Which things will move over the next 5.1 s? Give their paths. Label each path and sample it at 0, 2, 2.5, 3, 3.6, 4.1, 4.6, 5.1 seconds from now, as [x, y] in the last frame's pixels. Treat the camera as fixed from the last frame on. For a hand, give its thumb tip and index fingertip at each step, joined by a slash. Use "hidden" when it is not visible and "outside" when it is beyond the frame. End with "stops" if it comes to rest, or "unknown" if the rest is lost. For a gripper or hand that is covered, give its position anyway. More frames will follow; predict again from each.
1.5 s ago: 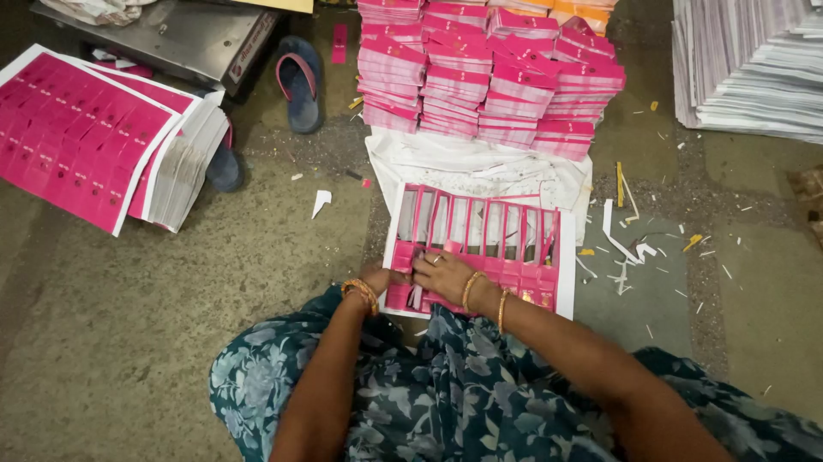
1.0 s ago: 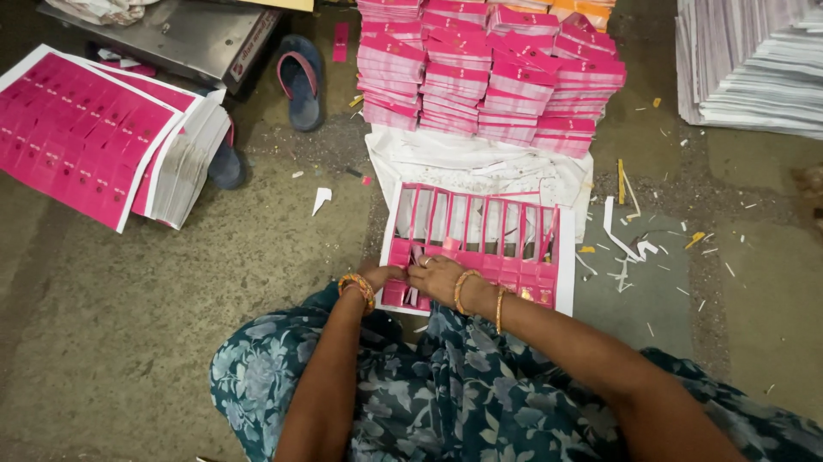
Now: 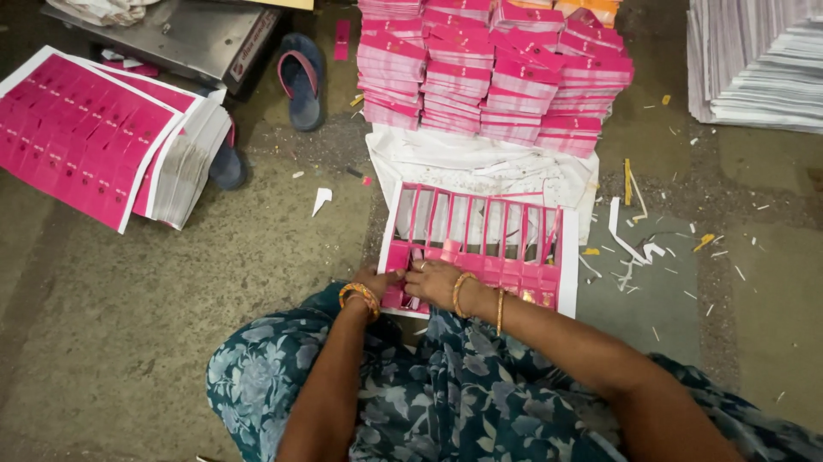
bundle of pink paper labels: [415, 282] [434, 265] [441, 263] [475, 179] [443, 184] [443, 219] [444, 221] [439, 225]
right hand: [421, 296]/[411, 290] [440, 283]/[431, 266] [447, 270]/[438, 264] [483, 171]/[492, 173] [473, 167]/[473, 163] [444, 211]/[435, 156] [447, 222]/[433, 185] [449, 229]/[429, 197]

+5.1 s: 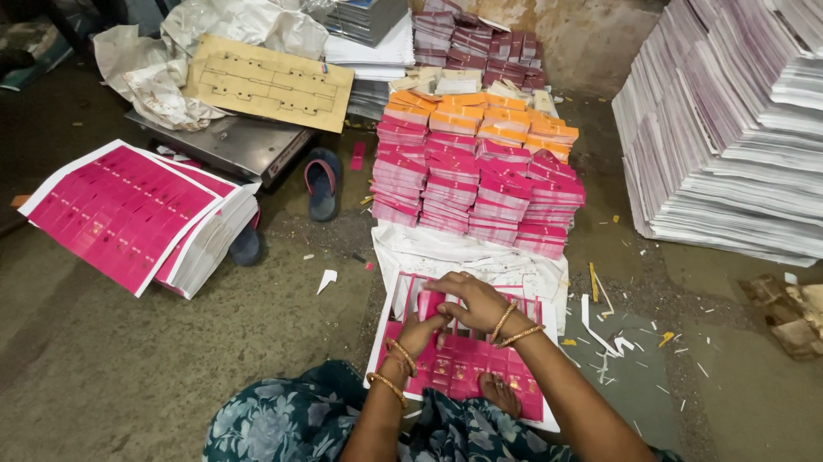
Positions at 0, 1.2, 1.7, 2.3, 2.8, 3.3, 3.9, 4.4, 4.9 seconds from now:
bundle of pink paper labels: [431, 308] [430, 309] [407, 304] [375, 307] [389, 292] [442, 308] [487, 277] [551, 224] [539, 221]
left hand: [446, 315]/[448, 316] [443, 321]/[439, 314] [425, 298]/[426, 303] [376, 278]/[381, 286] [413, 286]/[413, 302] [452, 325]/[445, 330] [433, 326]/[424, 332] [428, 364]/[400, 339] [428, 351]/[400, 339]
right hand: [440, 310]/[424, 282] [441, 322]/[423, 277] [430, 302]/[428, 267] [411, 351]/[413, 304] [410, 342]/[407, 295] [448, 316]/[435, 293] [502, 277]/[502, 277] [565, 230]/[569, 240] [558, 227]/[573, 224]

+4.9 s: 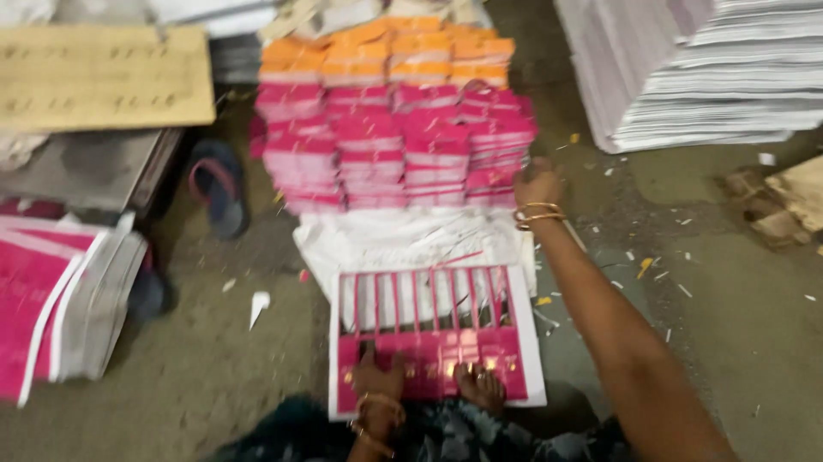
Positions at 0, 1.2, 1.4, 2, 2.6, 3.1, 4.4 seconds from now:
bundle of pink paper labels: [347, 372] [347, 372] [347, 372] [358, 369] [362, 374] [370, 363] [364, 391]
left hand: [401, 354]/[369, 346] [356, 315]/[345, 340] [354, 320]/[341, 340] [356, 315]/[354, 346] [355, 314]/[367, 336] [363, 316]/[372, 328] [357, 321]/[367, 323]
right hand: [514, 177]/[530, 168] [380, 340]/[369, 333] [379, 341]/[368, 336] [377, 315]/[376, 311] [363, 315]/[387, 329] [373, 307]/[381, 323] [373, 365]/[378, 314]

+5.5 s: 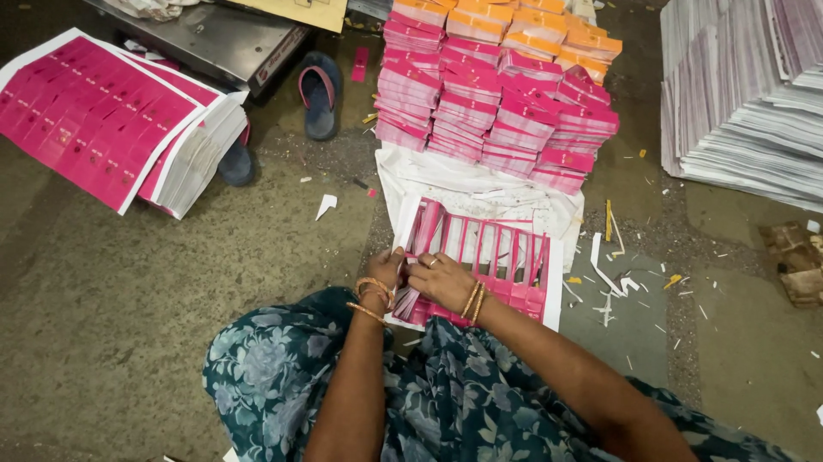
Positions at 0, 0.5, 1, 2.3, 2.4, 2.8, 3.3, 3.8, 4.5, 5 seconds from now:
bundle of pink paper labels: [406, 293] [406, 295] [396, 282] [435, 225] [437, 224] [447, 247] [456, 278] [452, 280] [456, 257] [471, 264]
left hand: [401, 249]/[406, 259] [400, 272]/[384, 273] [385, 282]/[379, 284] [445, 252]/[433, 235] [441, 251]/[435, 238] [429, 270]/[425, 258] [433, 294]/[429, 272] [439, 300]/[429, 275] [454, 250]/[440, 258] [474, 254]/[447, 253]
right hand: [423, 288]/[417, 283] [418, 297]/[410, 291] [410, 286]/[407, 278] [449, 213]/[436, 212] [450, 215]/[440, 210] [466, 248]/[465, 216] [475, 289]/[470, 268] [493, 307]/[469, 263] [486, 255]/[481, 240] [541, 208]/[546, 190]

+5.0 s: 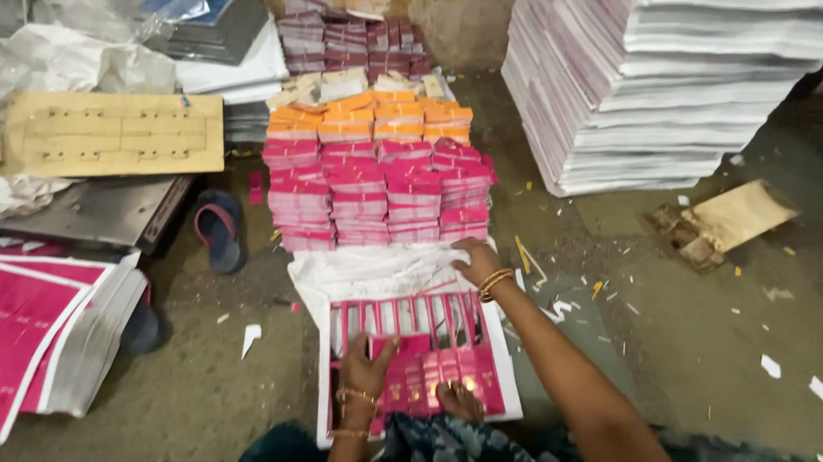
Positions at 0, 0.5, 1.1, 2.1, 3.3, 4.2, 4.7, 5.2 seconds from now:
bundle of pink paper labels: [400, 346] [394, 342] [392, 345] [380, 326] [477, 216] [456, 208] stops
bundle of pink paper labels: [395, 385] [395, 385] [395, 385] [395, 385] [395, 385] [395, 385] [374, 365] [381, 370]
left hand: [398, 337]/[376, 343] [392, 339]/[359, 331] [391, 341]/[357, 337] [396, 327]/[382, 331] [379, 376]/[361, 387] [392, 365]/[352, 359] [384, 359]/[359, 368] [367, 336]/[379, 369]
right hand: [450, 268]/[449, 251] [467, 232]/[458, 204] [464, 225]/[457, 217] [400, 337]/[373, 316] [496, 219]/[497, 225] [428, 276]/[429, 271] [391, 343]/[387, 334] [396, 340]/[389, 335]

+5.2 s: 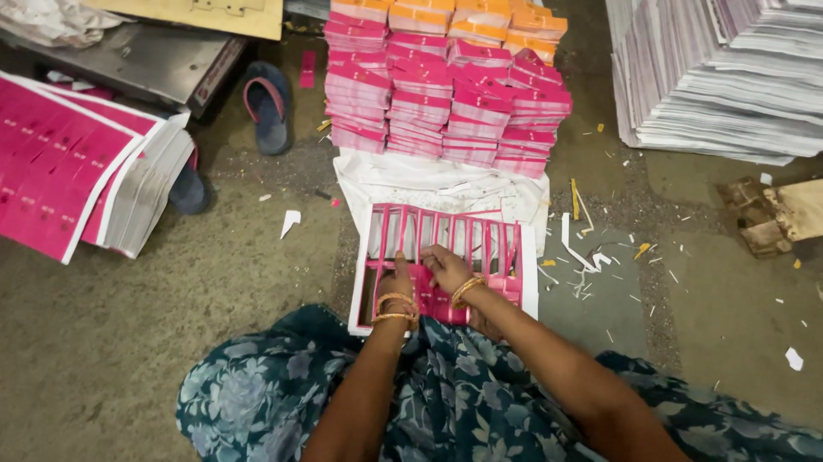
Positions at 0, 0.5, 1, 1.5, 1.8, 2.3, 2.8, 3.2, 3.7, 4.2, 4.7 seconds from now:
bundle of pink paper labels: [409, 286] [413, 281] [411, 286] [409, 290] [413, 298] [416, 297] [441, 280] [534, 191] [543, 144] [529, 136] [523, 133]
left hand: [401, 251]/[405, 285] [395, 249]/[396, 279] [403, 253]/[411, 290] [400, 252]/[395, 275] [405, 254]/[413, 280] [404, 258]/[413, 279] [419, 263]/[423, 290] [397, 262]/[401, 285] [430, 278]/[387, 263] [430, 298]/[387, 280] [430, 295]/[394, 281]
right hand: [428, 261]/[421, 254] [427, 253]/[428, 245] [426, 258]/[429, 251] [435, 235]/[439, 237] [411, 287]/[428, 295] [409, 308]/[422, 309] [457, 298]/[449, 285] [530, 213]/[533, 196] [537, 138]/[532, 149] [511, 127]/[501, 147] [533, 151]/[535, 148]

